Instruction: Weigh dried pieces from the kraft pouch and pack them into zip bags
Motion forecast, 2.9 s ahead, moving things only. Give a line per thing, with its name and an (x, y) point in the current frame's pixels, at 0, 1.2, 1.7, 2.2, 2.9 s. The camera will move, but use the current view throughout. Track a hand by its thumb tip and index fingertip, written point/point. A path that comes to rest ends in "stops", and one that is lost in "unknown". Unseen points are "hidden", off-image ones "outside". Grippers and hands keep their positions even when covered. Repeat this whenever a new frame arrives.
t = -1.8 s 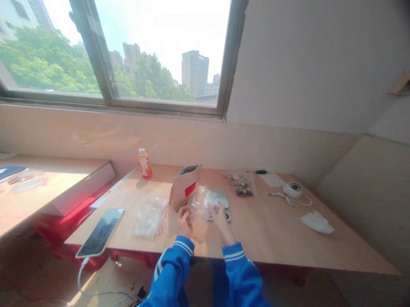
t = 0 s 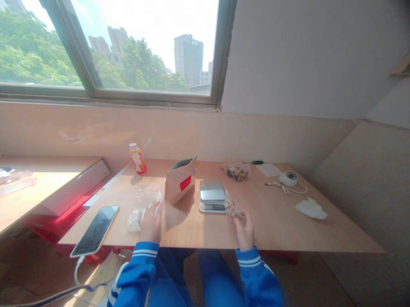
clear zip bag: (233, 210) (184, 220) (184, 220) (183, 220) (196, 213)
right hand: (234, 214)/(236, 208) (195, 219)/(194, 223) (200, 212)/(200, 216) (190, 224)/(190, 224) (205, 201)/(207, 207)

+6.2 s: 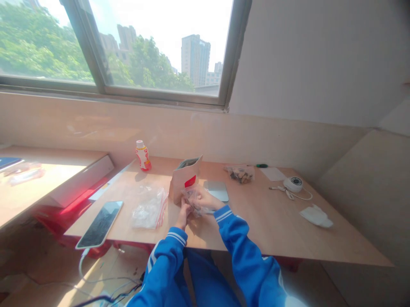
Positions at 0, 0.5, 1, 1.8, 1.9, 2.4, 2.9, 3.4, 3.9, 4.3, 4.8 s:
small bunch of dried pieces: hidden hidden hidden hidden hidden hidden (190, 207) (189, 207) (208, 175) (187, 162) (187, 163)
left hand: (191, 202)/(189, 194) (199, 210)/(193, 197) (197, 208)/(195, 202) (196, 207)/(193, 201) stops

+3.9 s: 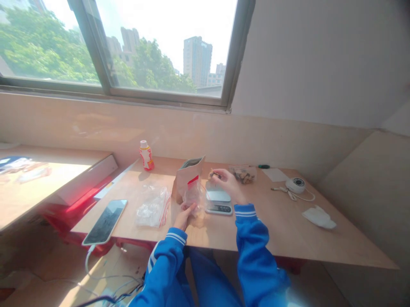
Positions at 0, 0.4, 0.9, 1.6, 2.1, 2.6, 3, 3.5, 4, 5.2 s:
clear zip bag: (193, 200) (193, 200) (193, 201) (194, 201) (194, 200) (197, 208) (196, 210) (143, 202) (154, 206) hidden
clear zip bag: hidden hidden hidden hidden hidden hidden hidden (247, 175) (247, 179) (205, 228)
small bunch of dried pieces: (211, 175) (191, 162) (191, 163) (190, 165) hidden hidden hidden hidden hidden hidden
left hand: (196, 204)/(195, 202) (197, 207)/(195, 204) (196, 206)/(195, 203) (196, 204)/(195, 203) (195, 204)/(194, 202) (191, 209)/(194, 205) (188, 208)/(188, 207) (140, 208)/(131, 204) (155, 216)/(157, 211) (202, 222)/(204, 225)
right hand: (212, 177)/(212, 172) (193, 163)/(187, 159) (193, 162)/(192, 158) (198, 160)/(194, 162) (208, 167)/(201, 166) (206, 195)/(208, 196) (207, 200)/(207, 199) (237, 183)/(242, 174) (246, 184)/(245, 183) (218, 234)/(209, 236)

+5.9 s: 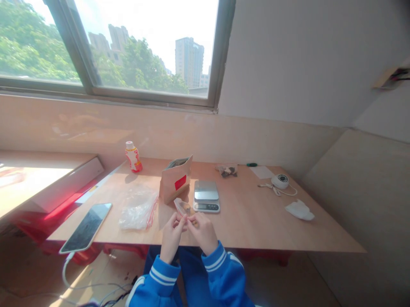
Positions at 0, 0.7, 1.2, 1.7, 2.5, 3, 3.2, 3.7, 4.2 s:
clear zip bag: (184, 211) (201, 205) (192, 209) (180, 206) (182, 204) (178, 202) stops
bunch of tan dried slices: hidden (200, 211) (195, 213) (184, 211) (184, 209) (191, 186) (183, 154) (177, 164) (189, 183)
left hand: (188, 216)/(185, 224) (180, 216)/(186, 222) (191, 214)/(188, 203) unknown
right hand: (189, 219)/(189, 224) (213, 194)/(213, 196) (201, 190)/(199, 189) (187, 205)/(187, 200) (185, 206)/(184, 195) (193, 185)/(194, 179) (184, 156)/(187, 147) (178, 168)/(175, 156) (196, 167)/(192, 164)

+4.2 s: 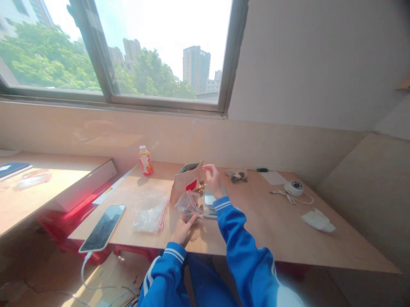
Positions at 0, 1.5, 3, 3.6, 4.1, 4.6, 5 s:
right hand: (207, 171)/(203, 169) (198, 166)/(195, 163) (203, 186)/(203, 185) (195, 168)/(188, 167) (196, 206)/(192, 206) (191, 213)/(187, 208) (192, 215)/(191, 208)

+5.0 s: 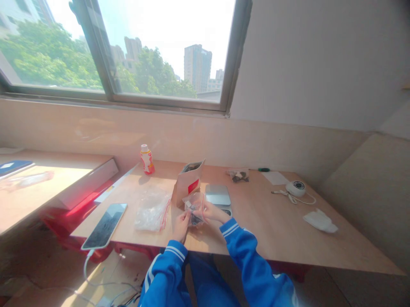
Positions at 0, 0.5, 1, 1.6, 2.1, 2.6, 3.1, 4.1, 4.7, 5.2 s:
clear zip bag: (195, 208) (200, 206) (200, 205) (197, 203) (196, 204) (198, 212) (189, 210) (155, 209) hidden hidden
clear zip bag of dried pieces: (240, 177) (240, 177) (240, 177) (240, 177) (240, 177) (240, 177) (240, 177) (246, 179) (219, 220) (201, 208)
bunch of dark dried pieces: (195, 218) (199, 212) (196, 190) (193, 161) hidden hidden hidden hidden hidden hidden
left hand: (191, 210)/(196, 212) (198, 216)/(195, 206) (196, 213)/(194, 208) (194, 212)/(195, 209) (194, 211)/(195, 208) (188, 205)/(191, 204) (186, 209)/(183, 208) (179, 208)/(181, 201) (210, 219)/(208, 221) (204, 221)/(199, 228)
right hand: (193, 213)/(192, 207) (199, 207)/(198, 209) unknown

